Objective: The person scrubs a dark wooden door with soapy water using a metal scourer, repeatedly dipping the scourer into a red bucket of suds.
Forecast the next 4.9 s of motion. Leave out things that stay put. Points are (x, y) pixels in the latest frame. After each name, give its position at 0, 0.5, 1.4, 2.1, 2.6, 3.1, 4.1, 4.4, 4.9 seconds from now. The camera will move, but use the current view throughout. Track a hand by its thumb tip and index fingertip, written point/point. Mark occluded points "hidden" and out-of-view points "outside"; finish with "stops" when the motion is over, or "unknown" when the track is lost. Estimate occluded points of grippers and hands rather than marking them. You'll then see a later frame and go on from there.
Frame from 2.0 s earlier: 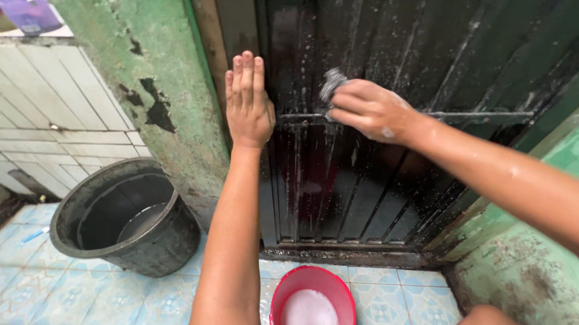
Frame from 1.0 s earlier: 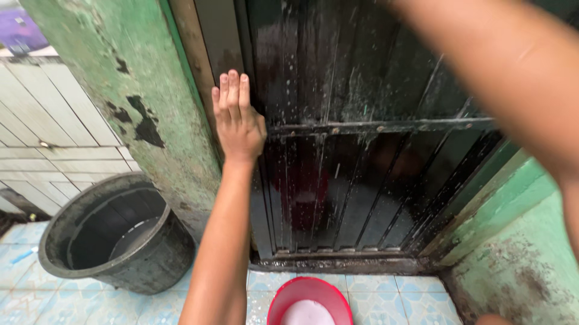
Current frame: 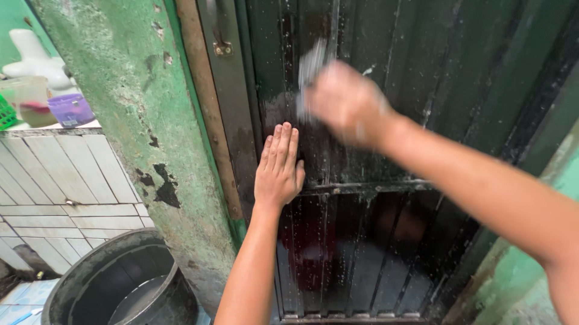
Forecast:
metal scourer: (312, 74) hidden hidden (332, 22) outside (386, 130) outside outside (383, 103)
small red plastic bucket: hidden hidden outside outside outside outside outside outside (359, 289)
left hand: (297, 160)/(292, 129) (299, 157)/(293, 123) outside outside outside outside outside outside outside/(254, 317)

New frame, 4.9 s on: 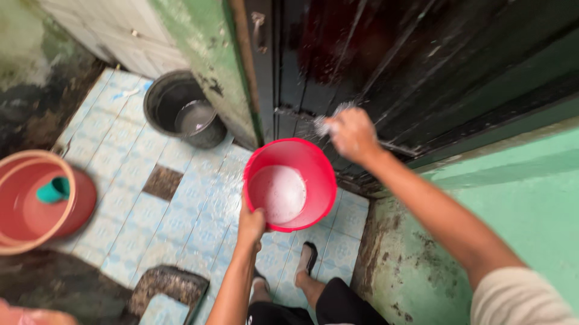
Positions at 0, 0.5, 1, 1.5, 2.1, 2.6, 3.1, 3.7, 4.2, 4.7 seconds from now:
metal scourer: (333, 120) (284, 200) (373, 17) outside (425, 52) (352, 113) (450, 16) (450, 9) (321, 183) (488, 13)
small red plastic bucket: (289, 185) (302, 201) (314, 184) (300, 172) (302, 177) (305, 182) (308, 183) (323, 166) (344, 193) (349, 185)
left hand: (261, 213)/(249, 183) (266, 218)/(262, 189) (279, 204)/(279, 174) (269, 194)/(263, 161) (271, 198)/(265, 166) (274, 201)/(267, 171) (280, 201)/(273, 175) (291, 182)/(286, 151) (303, 194)/(305, 163) (312, 193)/(314, 165)
right hand: (331, 139)/(324, 132) (283, 208)/(282, 199) (365, 46)/(353, 25) (385, 23)/(399, 9) (406, 75)/(401, 67) (357, 129)/(351, 123) (418, 55)/(420, 30) (424, 42)/(429, 12) (313, 196)/(314, 192) (462, 43)/(487, 20)

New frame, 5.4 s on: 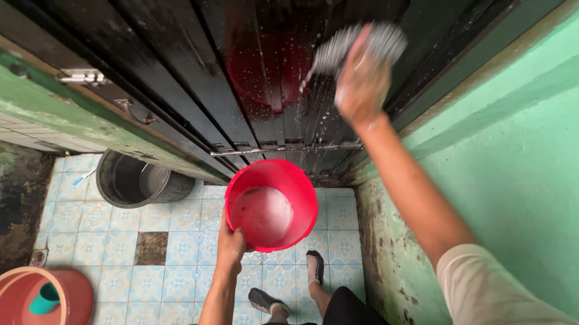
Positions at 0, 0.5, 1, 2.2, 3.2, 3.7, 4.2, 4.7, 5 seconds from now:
metal scourer: (359, 47) (326, 138) (363, 34) (308, 170) (356, 87) (358, 119) (359, 103) (346, 142) (374, 132)
small red plastic bucket: (271, 206) (274, 205) (270, 207) (269, 226) (297, 224) (301, 217) (295, 214) (294, 216) (290, 217)
left hand: (240, 233)/(231, 200) (242, 232)/(232, 204) (242, 231)/(230, 205) (240, 252)/(229, 225) (264, 241)/(259, 212) (266, 233)/(260, 204) (263, 233)/(255, 206) (262, 237)/(253, 208) (260, 235)/(251, 211)
right hand: (349, 74)/(350, 58) (321, 153)/(322, 133) (331, 65)/(363, 35) (317, 184)/(310, 167) (357, 127)/(371, 97) (336, 137)/(356, 123) (356, 115)/(359, 108) (356, 157)/(350, 142) (356, 142)/(368, 127)

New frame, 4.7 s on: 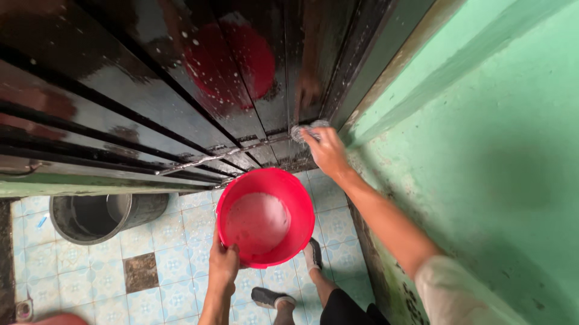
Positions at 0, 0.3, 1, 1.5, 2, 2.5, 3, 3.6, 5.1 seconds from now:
metal scourer: (308, 131) (334, 115) (339, 140) (407, 3) (292, 98) (212, 163) outside outside outside
small red plastic bucket: (265, 218) (263, 220) (275, 215) (262, 215) (246, 202) (200, 251) outside (179, 299) outside
left hand: (234, 247)/(220, 218) (234, 245)/(221, 222) (245, 241)/(234, 215) (233, 242)/(219, 217) (221, 236)/(203, 212) (175, 297)/(151, 268) outside outside outside
right hand: (318, 144)/(306, 130) (315, 129)/(322, 112) (328, 152)/(330, 137) (361, 55)/(397, 13) unknown

